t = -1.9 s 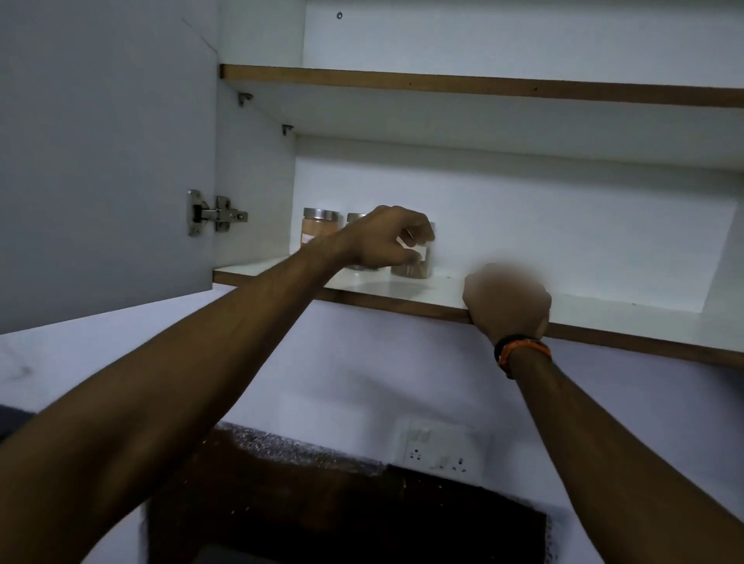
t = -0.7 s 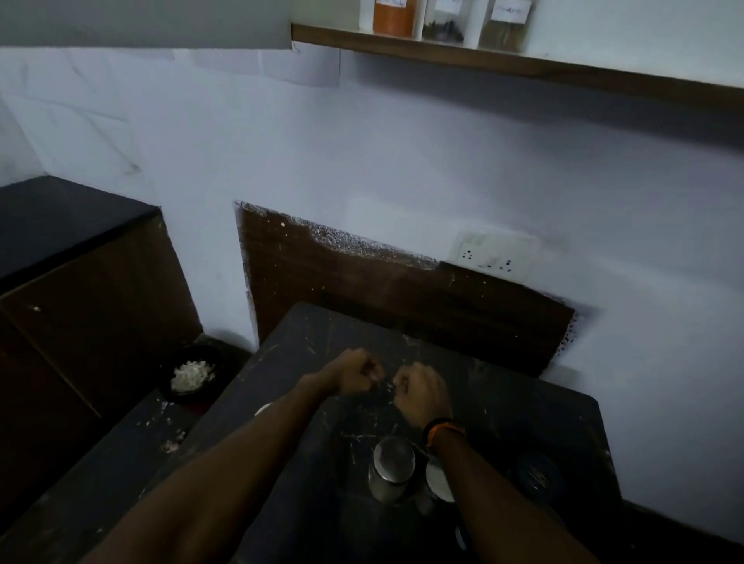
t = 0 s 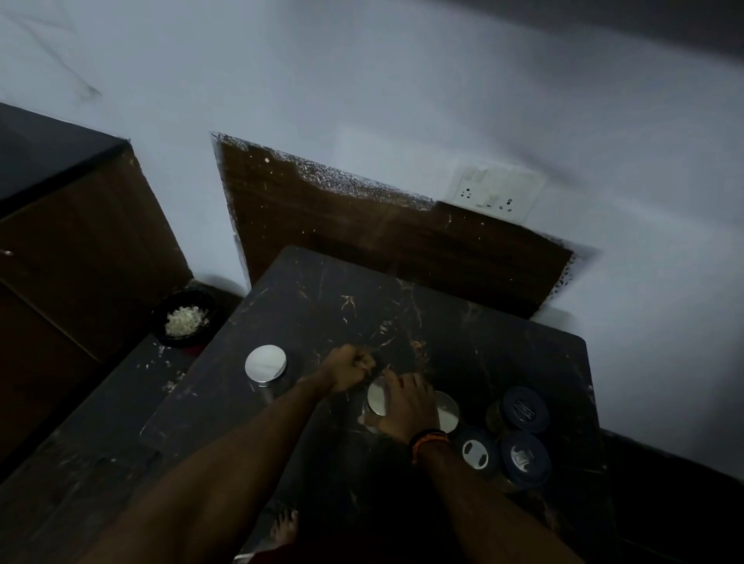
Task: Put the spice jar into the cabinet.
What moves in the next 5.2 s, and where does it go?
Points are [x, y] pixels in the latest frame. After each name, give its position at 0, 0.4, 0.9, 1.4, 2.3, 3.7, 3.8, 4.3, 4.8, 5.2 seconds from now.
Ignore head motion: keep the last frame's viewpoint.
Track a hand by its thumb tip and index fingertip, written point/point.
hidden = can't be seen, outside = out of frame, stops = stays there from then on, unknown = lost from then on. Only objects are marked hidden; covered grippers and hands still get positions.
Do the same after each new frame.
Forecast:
steel-lidded jar of green fennel: [378, 405] [379, 397] [396, 326] [425, 308] [507, 180] outside outside outside stops
left hand: [363, 369]/[373, 372] [348, 355]/[358, 355] [374, 316]/[401, 336] [414, 320]/[418, 315] [525, 153]/[527, 113] outside outside outside outside outside
right hand: [361, 418]/[387, 371] [371, 403]/[383, 362] [406, 329]/[406, 282] [436, 279]/[429, 269] [544, 126]/[532, 108] outside outside outside outside outside

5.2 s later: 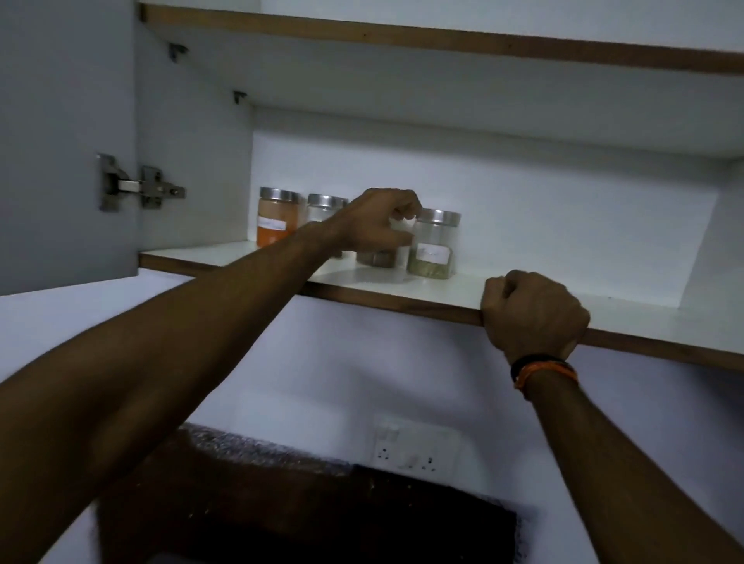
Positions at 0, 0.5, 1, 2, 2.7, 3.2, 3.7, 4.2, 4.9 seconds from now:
steel-lidded jar of black pepper: outside outside outside outside outside outside outside [546, 396] [553, 231]
left hand: [411, 238]/[412, 216] [368, 328]/[371, 289] [247, 561]/[261, 511] outside outside outside outside/[399, 555] [498, 379]/[510, 382] [497, 333]/[472, 294]
right hand: [510, 283]/[512, 311] [480, 301]/[480, 315] [283, 551]/[280, 515] outside outside outside [413, 536]/[423, 492] [552, 341]/[544, 320] [556, 192]/[567, 183]

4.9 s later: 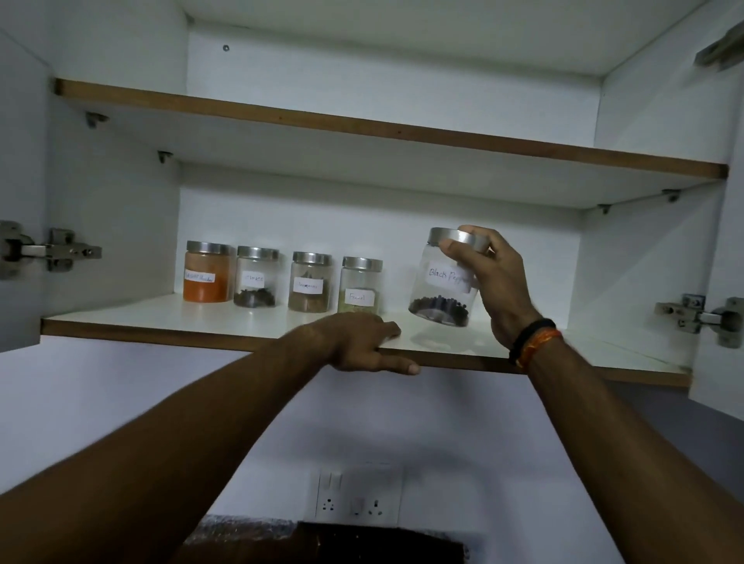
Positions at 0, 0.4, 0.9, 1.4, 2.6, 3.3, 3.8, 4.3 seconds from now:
steel-lidded jar of black pepper: [448, 277] [421, 276] [408, 291] stops
left hand: [414, 367]/[395, 332] [416, 365]/[399, 330] [415, 361]/[401, 326] [415, 361]/[401, 327] outside outside outside outside
right hand: [447, 245]/[457, 236] [414, 253]/[426, 243] [404, 273]/[412, 263] [407, 268]/[423, 256] outside outside outside outside

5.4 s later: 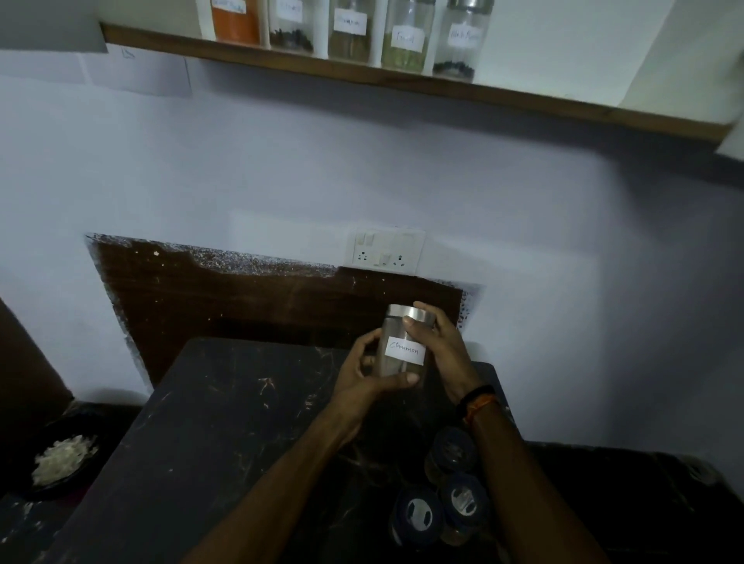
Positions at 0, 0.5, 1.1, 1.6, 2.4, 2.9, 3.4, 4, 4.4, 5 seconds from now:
steel-lidded jar of cinnamon: [403, 347] [477, 210] [556, 79] outside [519, 33] [509, 46] stops
left hand: [415, 379]/[388, 330] [448, 194]/[450, 196] [481, 95]/[470, 85] [488, 97]/[491, 76] [490, 97]/[487, 73] [491, 94]/[486, 72] [490, 96]/[482, 75] [487, 98]/[495, 78] [469, 208]/[488, 168] [411, 419]/[417, 396]
right hand: [407, 321]/[413, 303] [480, 182]/[480, 167] [568, 33]/[571, 22] outside [520, 1]/outside [516, 16]/[522, 5] [538, 9]/outside [527, 117]/[520, 104] [479, 245]/[468, 237] [414, 428]/[413, 421]

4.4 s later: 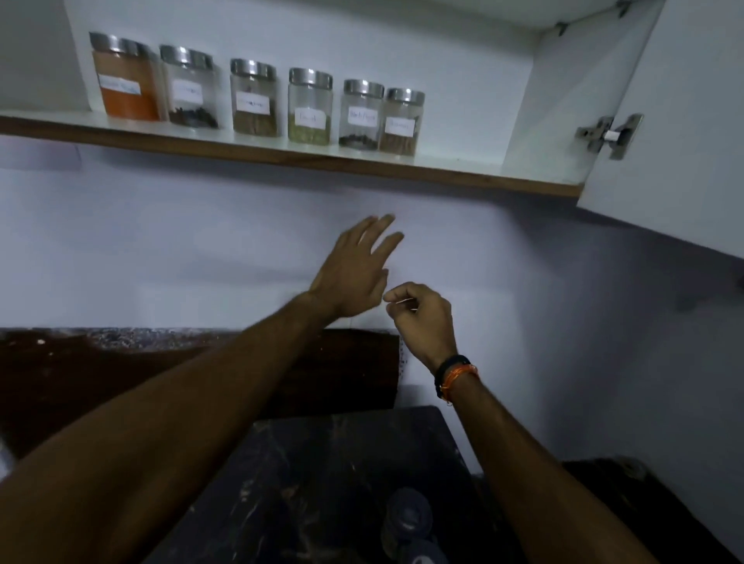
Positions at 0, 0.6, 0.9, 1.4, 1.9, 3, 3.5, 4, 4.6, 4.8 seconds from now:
grey-lidded jar of black pepper: hidden outside outside outside outside [353, 518] [379, 408] [424, 281] [484, 148] [484, 113]
left hand: [383, 273]/[395, 235] [355, 501]/[360, 469] [333, 557]/[343, 533] outside outside [341, 549]/[336, 514] [380, 443]/[364, 401] [425, 316]/[407, 265] [430, 197]/[433, 159] [433, 192]/[438, 159]
right hand: [397, 307]/[387, 301] [360, 511]/[358, 502] outside/[365, 562] outside/[367, 563] outside/[361, 556] [358, 507]/[369, 465] [378, 388]/[380, 368] [421, 260]/[427, 236] [482, 118]/[506, 94] [482, 83]/[506, 60]

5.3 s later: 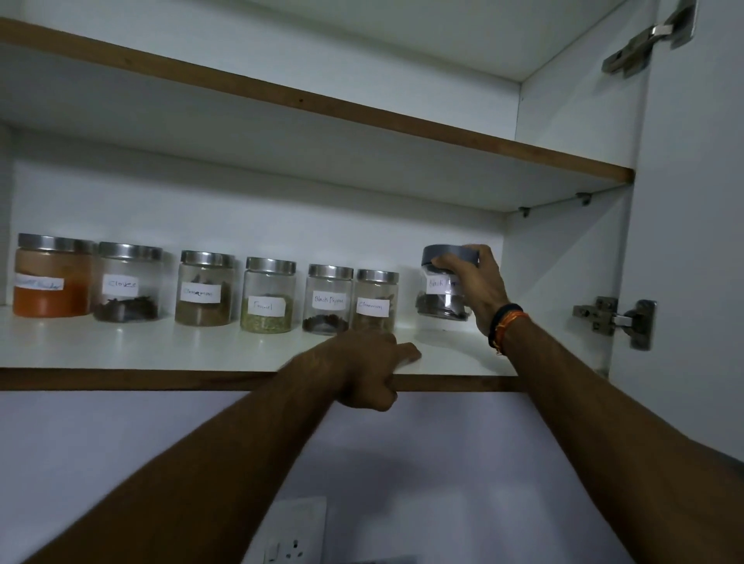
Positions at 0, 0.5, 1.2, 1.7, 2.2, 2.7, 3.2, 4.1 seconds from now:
grey-lidded jar of black pepper: [446, 283] [422, 307] [415, 307] [416, 307] [419, 310] [419, 310] hidden hidden
left hand: [398, 392]/[421, 344] [396, 394]/[417, 343] [396, 392]/[415, 341] [402, 394]/[415, 344] [430, 380]/[401, 360] [419, 455]/[423, 391] outside outside
right hand: [436, 263]/[456, 253] [420, 285]/[433, 280] [416, 293]/[423, 287] [420, 282]/[440, 268] [440, 310]/[449, 286] outside/[466, 559] outside outside

